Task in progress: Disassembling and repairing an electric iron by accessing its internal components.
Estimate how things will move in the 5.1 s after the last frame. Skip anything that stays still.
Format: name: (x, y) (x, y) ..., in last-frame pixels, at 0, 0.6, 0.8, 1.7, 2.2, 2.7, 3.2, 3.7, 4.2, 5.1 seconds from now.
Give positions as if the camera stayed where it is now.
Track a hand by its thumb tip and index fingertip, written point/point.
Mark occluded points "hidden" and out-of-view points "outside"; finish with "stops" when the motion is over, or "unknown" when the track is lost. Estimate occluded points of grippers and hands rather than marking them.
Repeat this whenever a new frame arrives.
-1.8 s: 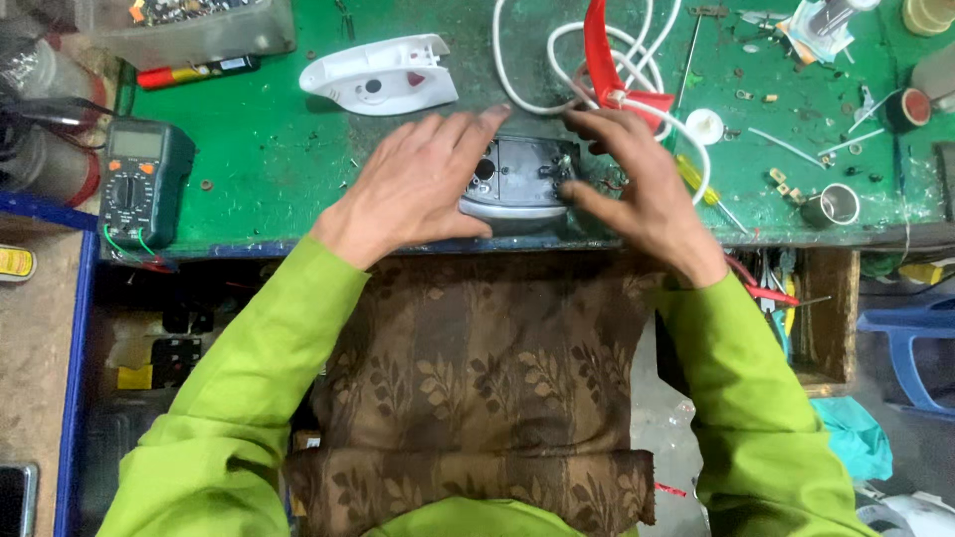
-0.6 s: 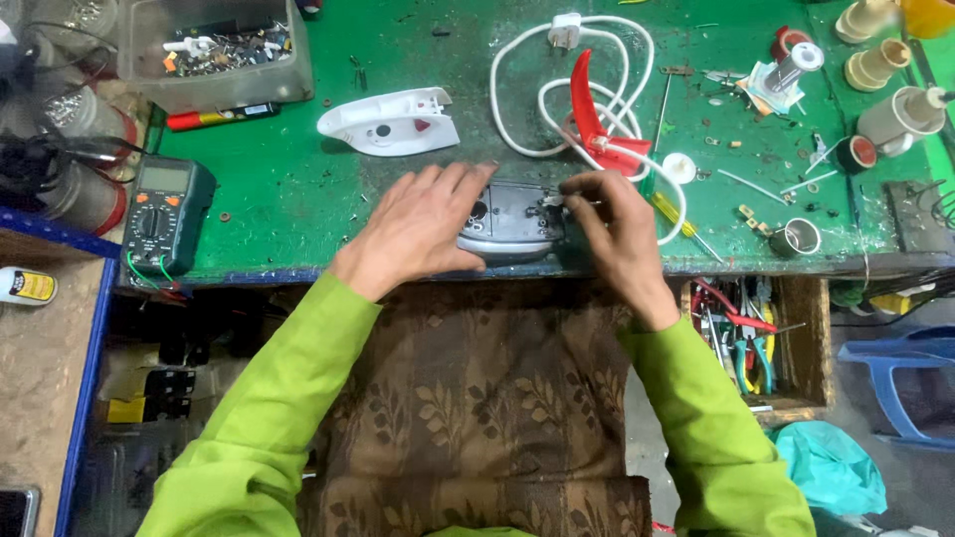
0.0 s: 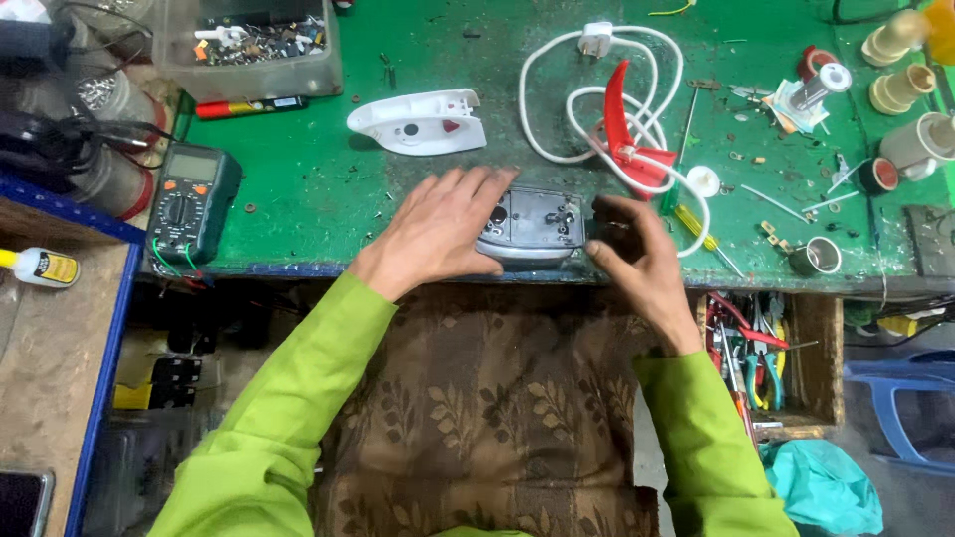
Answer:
silver and grey iron body: (516, 227) (517, 227) (518, 226) (515, 224) (515, 222) (523, 233) (507, 218) (506, 212) (513, 205) (525, 192)
left hand: (496, 279)/(508, 175) (495, 281)/(506, 179) (509, 286)/(504, 177) (496, 289)/(508, 177) (496, 283)/(503, 179) (503, 288)/(507, 190) (506, 256)/(498, 173) (497, 255)/(495, 174) (497, 240)/(497, 162) unknown
right hand: (586, 249)/(604, 196) (564, 277)/(587, 194) (559, 277)/(584, 198) (562, 278)/(577, 208) (566, 270)/(584, 207) (574, 276)/(594, 217) (564, 277)/(588, 215) (577, 257)/(594, 203) (579, 245)/(580, 236) (566, 239)/(562, 226)

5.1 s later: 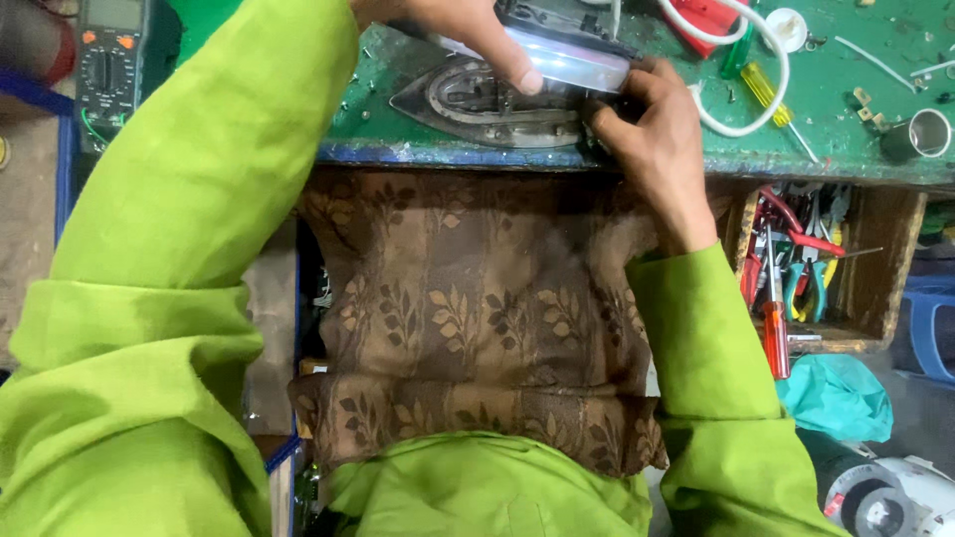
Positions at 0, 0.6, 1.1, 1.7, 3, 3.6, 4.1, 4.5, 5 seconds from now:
silver and grey iron body: (545, 45) (572, 42) (562, 53) (532, 75) (534, 63) (538, 78) (539, 82) (528, 85) (528, 81)
right hand: (595, 109)/(591, 94) (604, 104)/(604, 92) (602, 99)/(604, 98) (584, 137)/(614, 63) (595, 109)/(648, 4) (638, 42)/(624, 29) (629, 36)/(611, 23) (616, 44)/(604, 25) (594, 76)/(597, 48)

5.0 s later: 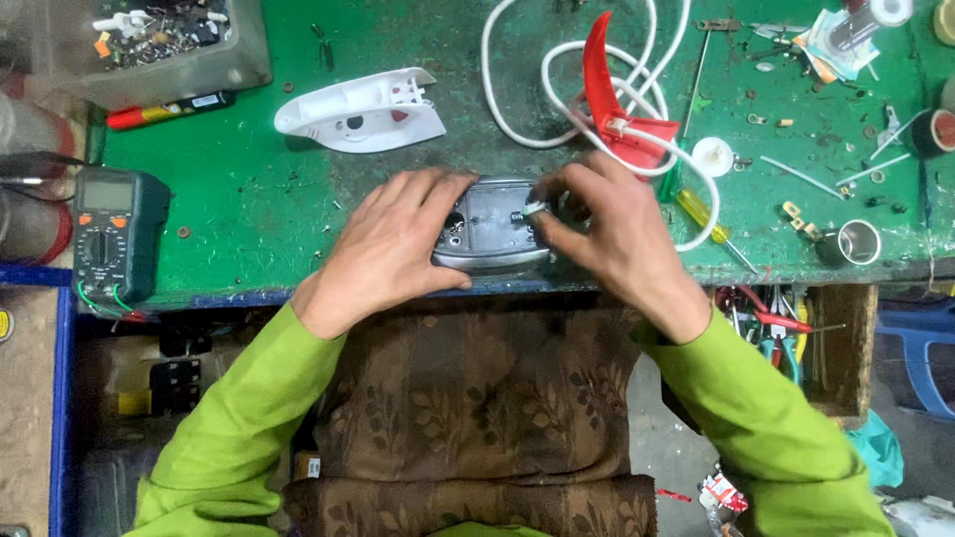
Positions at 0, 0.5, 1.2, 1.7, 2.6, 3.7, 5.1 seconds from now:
right hand: (539, 219)/(540, 194) (576, 223)/(584, 181) (567, 194)/(560, 165) (565, 200)/(552, 168) (567, 200)/(547, 169) (570, 192)/(562, 160) (552, 249)/(548, 187)

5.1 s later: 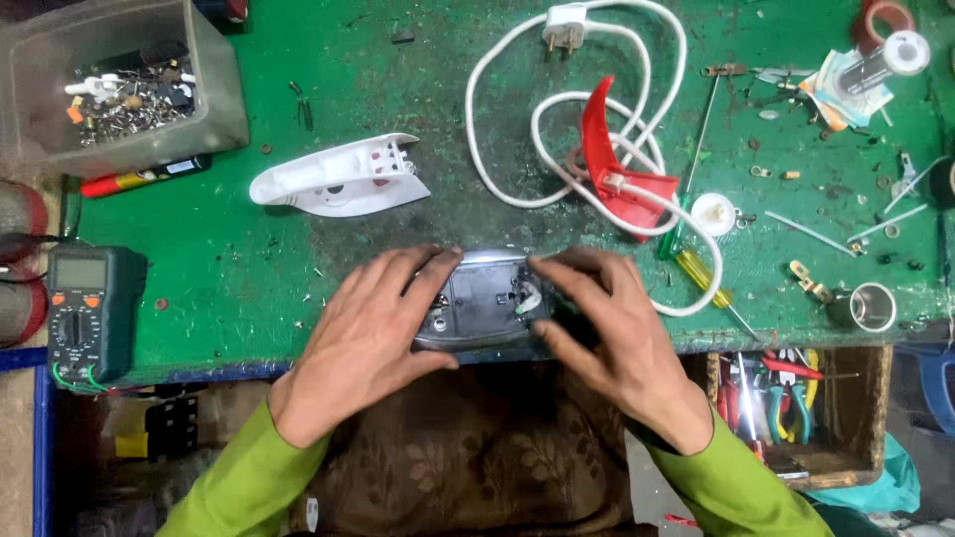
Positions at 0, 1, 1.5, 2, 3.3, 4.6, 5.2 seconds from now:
green-handled screwdriver: (692, 167) (692, 167) (692, 167) (692, 167) (614, 293) (596, 332) (557, 326)
left hand: (447, 375)/(454, 259) (460, 369)/(465, 255) (469, 365)/(466, 259) (467, 371)/(464, 258) (462, 364)/(463, 260) stops
right hand: (538, 329)/(533, 265) (531, 290)/(524, 280) (539, 291)/(553, 274) (669, 266)/(664, 255) (636, 292)/(614, 279) (619, 297)/(605, 278) (606, 278)/(586, 241)

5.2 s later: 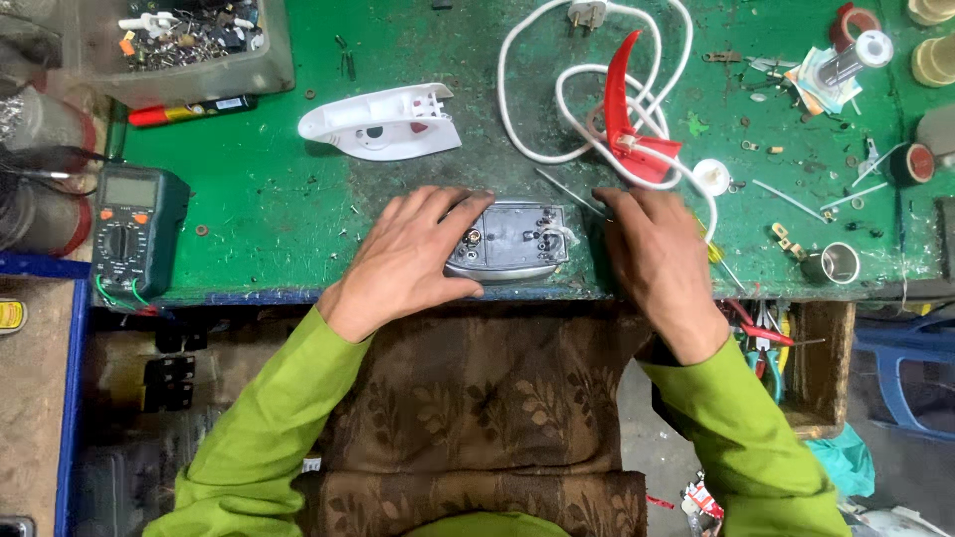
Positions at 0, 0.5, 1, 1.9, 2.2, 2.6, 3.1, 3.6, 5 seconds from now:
large red-handled screwdriver: hidden hidden hidden hidden hidden hidden hidden (739, 408) (623, 450)
left hand: (479, 299)/(485, 205) (480, 300)/(485, 207) (481, 300)/(485, 208) (478, 307)/(476, 197) (455, 293)/(449, 209) (323, 263)/(290, 192) (321, 273)/(321, 249) (318, 254)/(320, 245) (433, 393)/(437, 381)
right hand: (616, 228)/(601, 193) (557, 229)/(556, 215) (557, 225)/(562, 211) (553, 294)/(569, 193) (549, 291)/(558, 194) (636, 270)/(647, 237) (673, 309)/(690, 279) (758, 401)/(773, 382) (578, 453)/(581, 432)

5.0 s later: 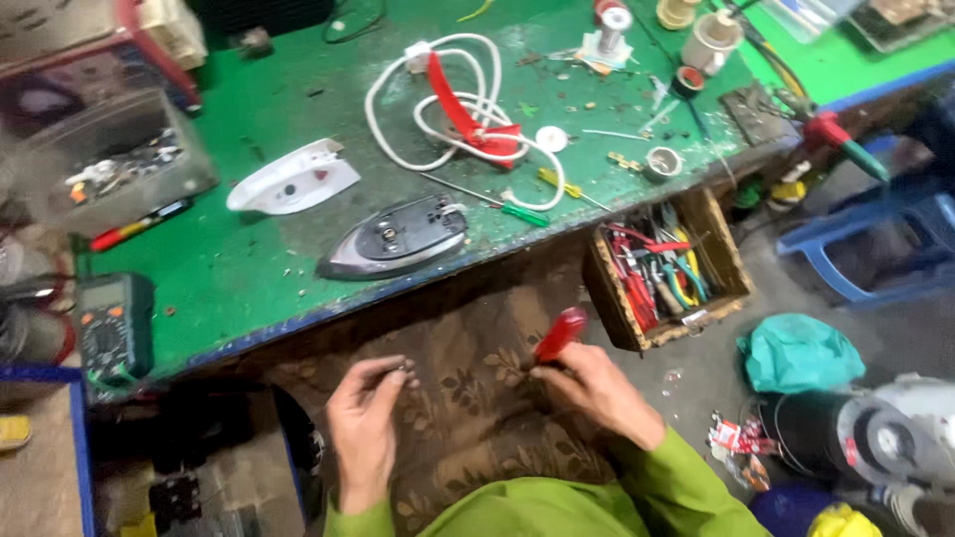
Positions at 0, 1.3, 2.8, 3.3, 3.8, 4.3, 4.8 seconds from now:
large red-handled screwdriver: (552, 346) (542, 312) (462, 181) (455, 189) (427, 208) (435, 184) (436, 203)
small metal screw: (407, 373) (416, 344) hidden hidden hidden hidden hidden
left hand: (401, 374)/(401, 364) (415, 347)/(413, 342) (409, 281)/(355, 217) stops
right hand: (535, 379)/(533, 363) (491, 328)/(491, 320) (415, 227)/(409, 211) (406, 236)/(402, 220) (383, 240)/(371, 231) (384, 239)/(391, 225) (385, 242)/(375, 231)

